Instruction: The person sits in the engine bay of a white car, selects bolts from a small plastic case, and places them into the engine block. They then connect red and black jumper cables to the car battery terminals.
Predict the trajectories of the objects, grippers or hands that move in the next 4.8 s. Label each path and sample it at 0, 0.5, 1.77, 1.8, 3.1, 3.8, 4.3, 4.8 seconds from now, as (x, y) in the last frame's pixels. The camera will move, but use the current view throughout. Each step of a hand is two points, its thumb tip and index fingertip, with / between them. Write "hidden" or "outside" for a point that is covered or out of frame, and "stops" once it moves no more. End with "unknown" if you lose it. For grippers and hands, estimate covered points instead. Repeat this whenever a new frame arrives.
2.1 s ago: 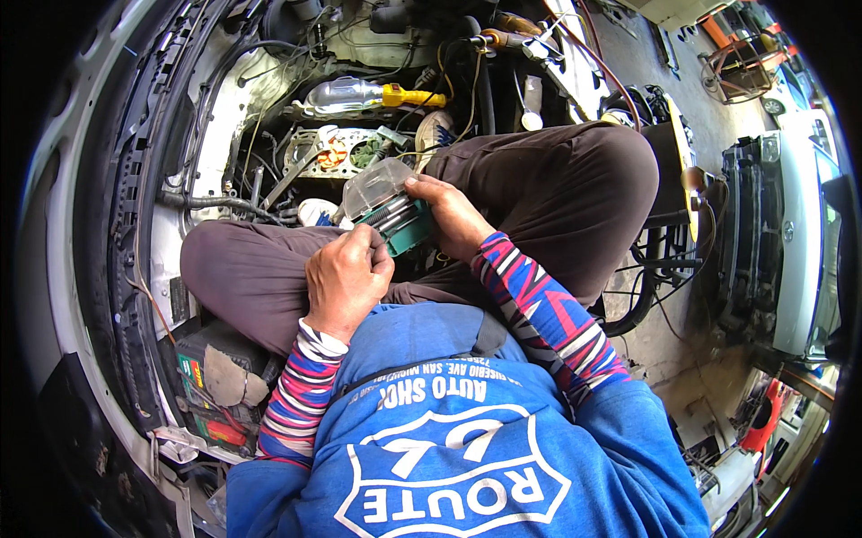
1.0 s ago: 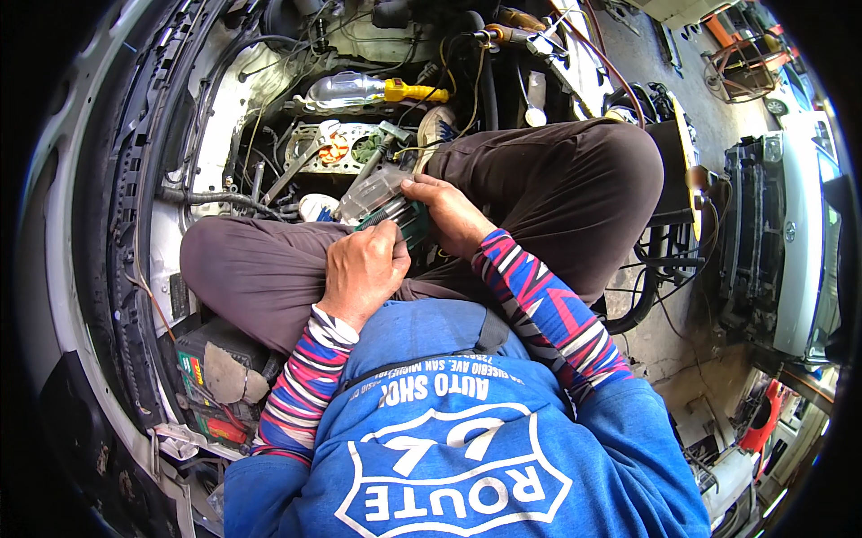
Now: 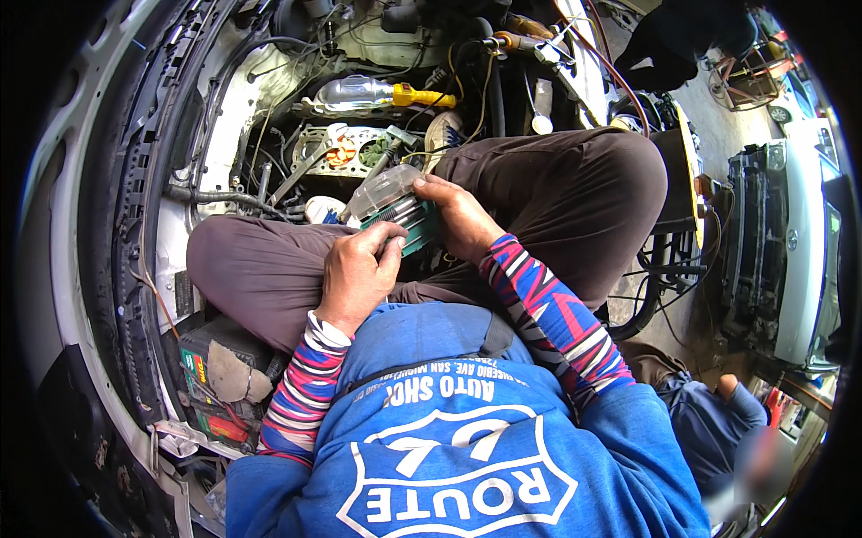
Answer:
left hand: (397, 239)/(400, 232) (391, 230)/(399, 223) (407, 240)/(402, 234) (407, 241)/(403, 234) (417, 237)/(413, 228) (407, 232)/(404, 224) (414, 241)/(418, 233) (415, 242)/(417, 231)

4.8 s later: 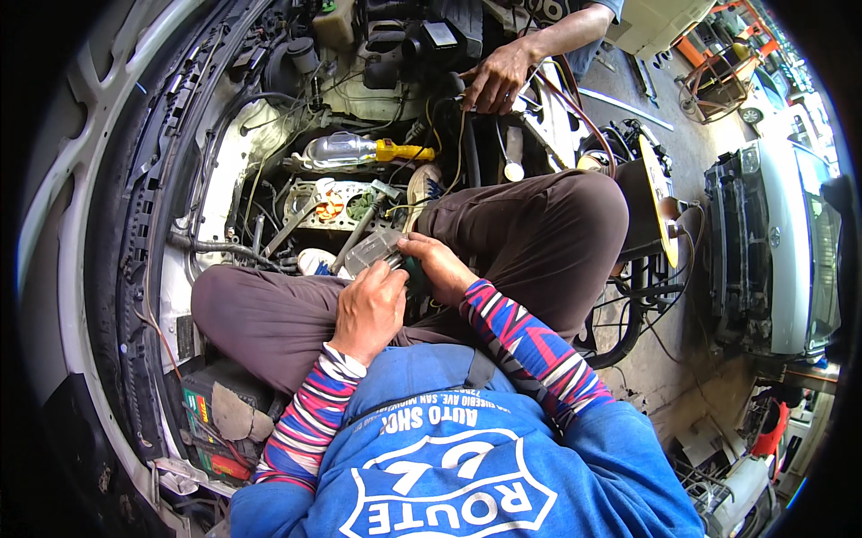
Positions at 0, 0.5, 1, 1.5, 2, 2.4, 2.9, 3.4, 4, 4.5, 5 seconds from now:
left hand: (402, 290)/(403, 279) (357, 278)/(346, 264) (361, 267)/(364, 257) (375, 272)/(380, 264) (370, 268)/(377, 266) (369, 267)/(377, 266) (370, 267)/(377, 266) (371, 266)/(377, 268) (373, 268)/(381, 270) (376, 268)/(383, 271) (385, 274)/(390, 273)

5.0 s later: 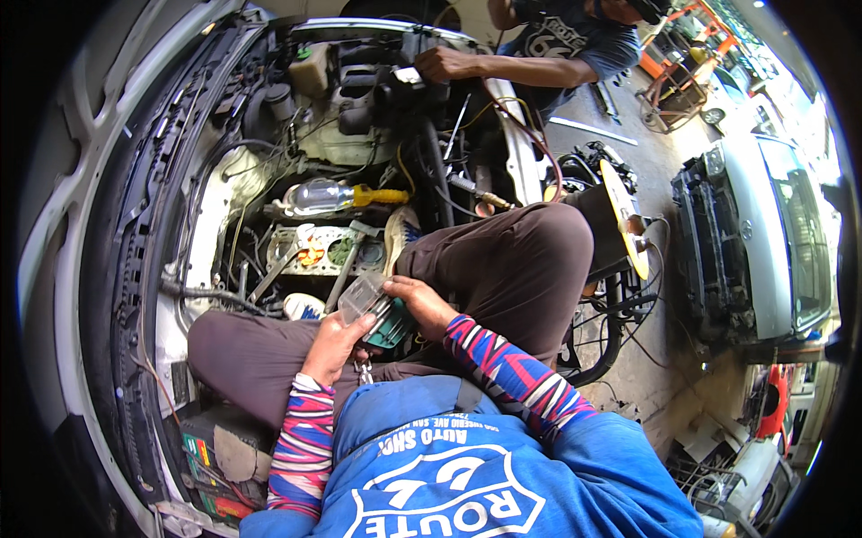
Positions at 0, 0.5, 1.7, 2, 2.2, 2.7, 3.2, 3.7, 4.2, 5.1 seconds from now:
green plastic bit case with clear lid: (376, 311) (380, 312) (367, 297) (371, 295) (369, 294) (368, 292) (364, 293) (361, 318) (368, 339) (355, 353)
thick metal screw extractor bit: (379, 311) (381, 309) (373, 297) (374, 296) (372, 300) (373, 294) (370, 295) (364, 319) hidden hidden
left hand: (372, 315)/(376, 313) (374, 313)/(379, 311) (366, 306)/(372, 302) (370, 310)/(374, 300) (377, 319)/(375, 297) (374, 319)/(372, 294) (369, 314)/(371, 301) (337, 314)/(330, 304) (376, 307)/(363, 308) (361, 323)/(344, 324)
right hand: (385, 283)/(374, 286) (388, 282)/(377, 287) (377, 297)/(375, 280) (381, 294)/(377, 278) (383, 288)/(378, 276) (391, 274)/(377, 272) (384, 293)/(374, 275) (377, 313)/(358, 290) (377, 333)/(356, 305) (359, 351)/(341, 330)

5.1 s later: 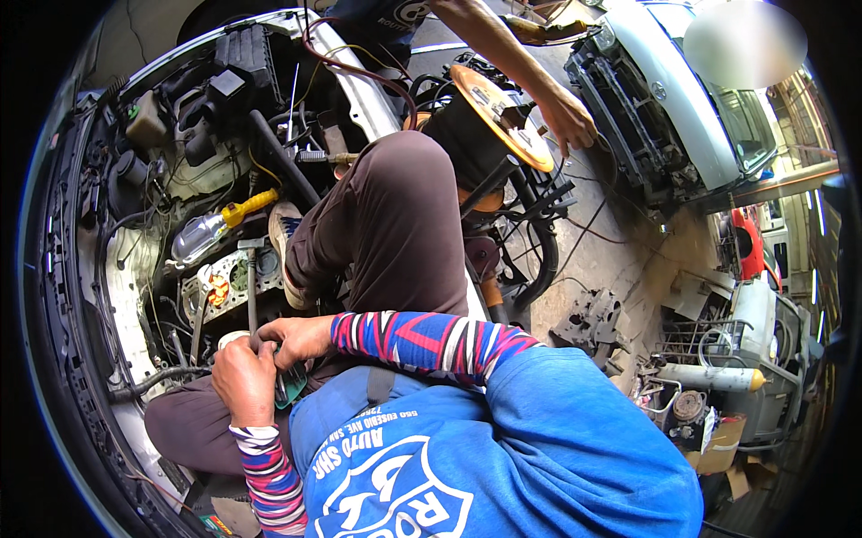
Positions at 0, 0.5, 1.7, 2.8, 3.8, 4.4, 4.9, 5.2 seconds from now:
green plastic bit case with clear lid: (279, 375) (274, 371) (256, 351) (258, 351) (237, 335) (246, 346) (255, 352) (260, 348)
left hand: (268, 346)/(254, 354) (260, 343)/(254, 353) (278, 363)/(260, 358) (256, 357)/(252, 365) (233, 372)/(239, 370) (258, 360)/(250, 341) (267, 362)/(253, 340) (271, 359)/(256, 338)
right hand: (279, 372)/(258, 359) (274, 373)/(250, 350) (270, 352)/(247, 332) (256, 338)/(247, 328) (241, 319)/(231, 307) (250, 342)/(243, 322) (270, 339)/(262, 304) (616, 20)/(607, 3)

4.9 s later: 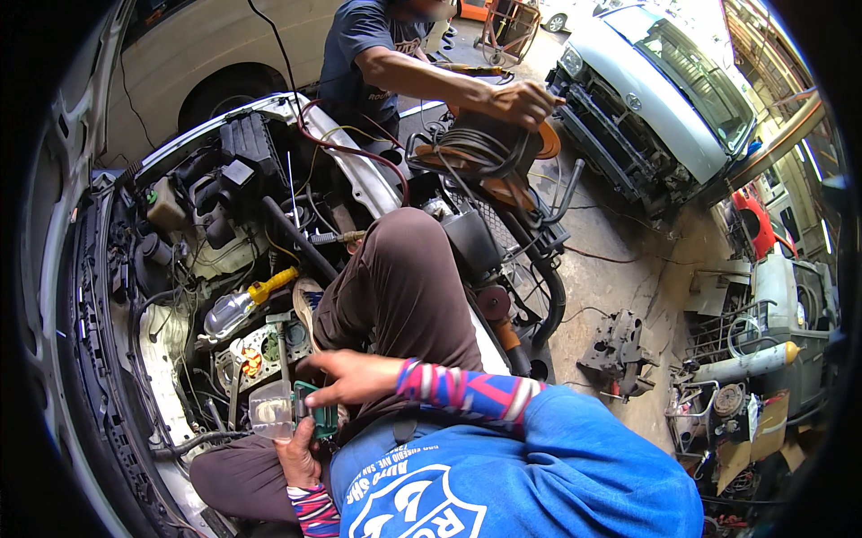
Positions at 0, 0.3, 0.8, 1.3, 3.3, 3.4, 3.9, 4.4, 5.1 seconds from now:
green plastic bit case with clear lid: (295, 410) (299, 407) (298, 408) (295, 407) (277, 390) (264, 380) (300, 364) (298, 374) (298, 381)
thick metal screw extractor bit: hidden hidden hidden hidden hidden (270, 374) (307, 365) (305, 377) (310, 398)
left hand: (307, 418)/(291, 401) (310, 415)/(294, 399) (307, 416)/(294, 401) (304, 415)/(292, 402) (287, 401)/(277, 383) (279, 389)/(270, 375) (291, 401)/(306, 405) (329, 397)/(315, 406) (305, 412)/(300, 414)
right hand: (309, 395)/(298, 367) (553, 69)/(545, 52) (511, 75)/(519, 62) (464, 290)/(463, 287) (276, 365)/(281, 325) (283, 365)/(278, 344) (310, 351)/(299, 354) (303, 362)/(295, 366) (302, 351)/(294, 369)

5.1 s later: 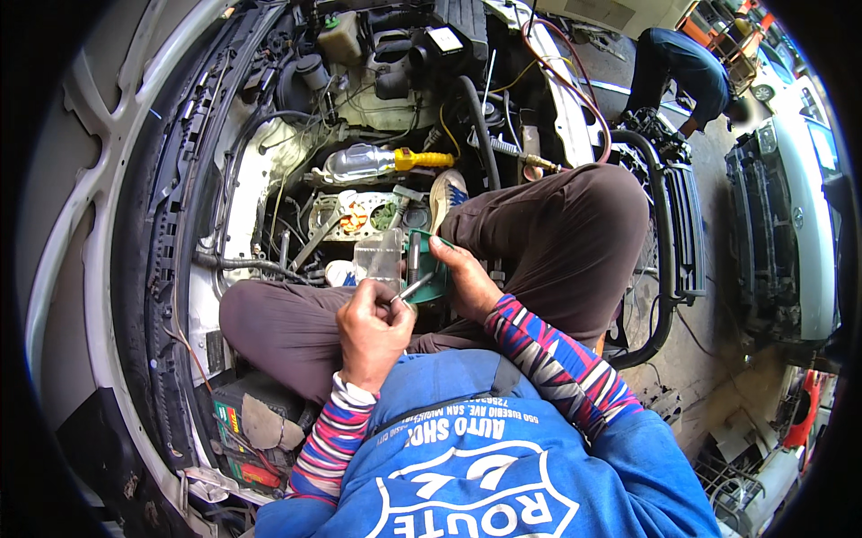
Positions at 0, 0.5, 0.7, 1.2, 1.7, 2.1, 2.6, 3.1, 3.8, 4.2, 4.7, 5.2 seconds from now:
green plastic bit case with clear lid: (408, 264) (409, 275) (411, 282) (406, 280) (405, 264) (399, 257) (403, 255) (410, 264) stops
thick metal screw extractor bit: (414, 288) (408, 288) (413, 287) (405, 277) (408, 259) hidden hidden hidden (411, 255) stops
left hand: (399, 299)/(392, 298) (394, 276)/(393, 271) (404, 261)/(403, 254) (388, 259)/(393, 255) (408, 273)/(411, 265) (428, 271)/(416, 272) (433, 266)/(422, 271) (382, 267)/(385, 231) (394, 258)/(381, 236) (395, 256)/(376, 245) (395, 255)/(371, 244) (389, 254)/(371, 241)
right hand: (433, 237)/(409, 249) (421, 250)/(404, 261) (422, 262)/(405, 268) (427, 264)/(403, 264) (438, 239)/(414, 247) (436, 238)/(412, 251) (437, 240)/(413, 251) (439, 245)/(409, 253) (438, 244)/(406, 252) (440, 243)/(406, 250) (440, 243)/(404, 251) (427, 261)/(408, 254)

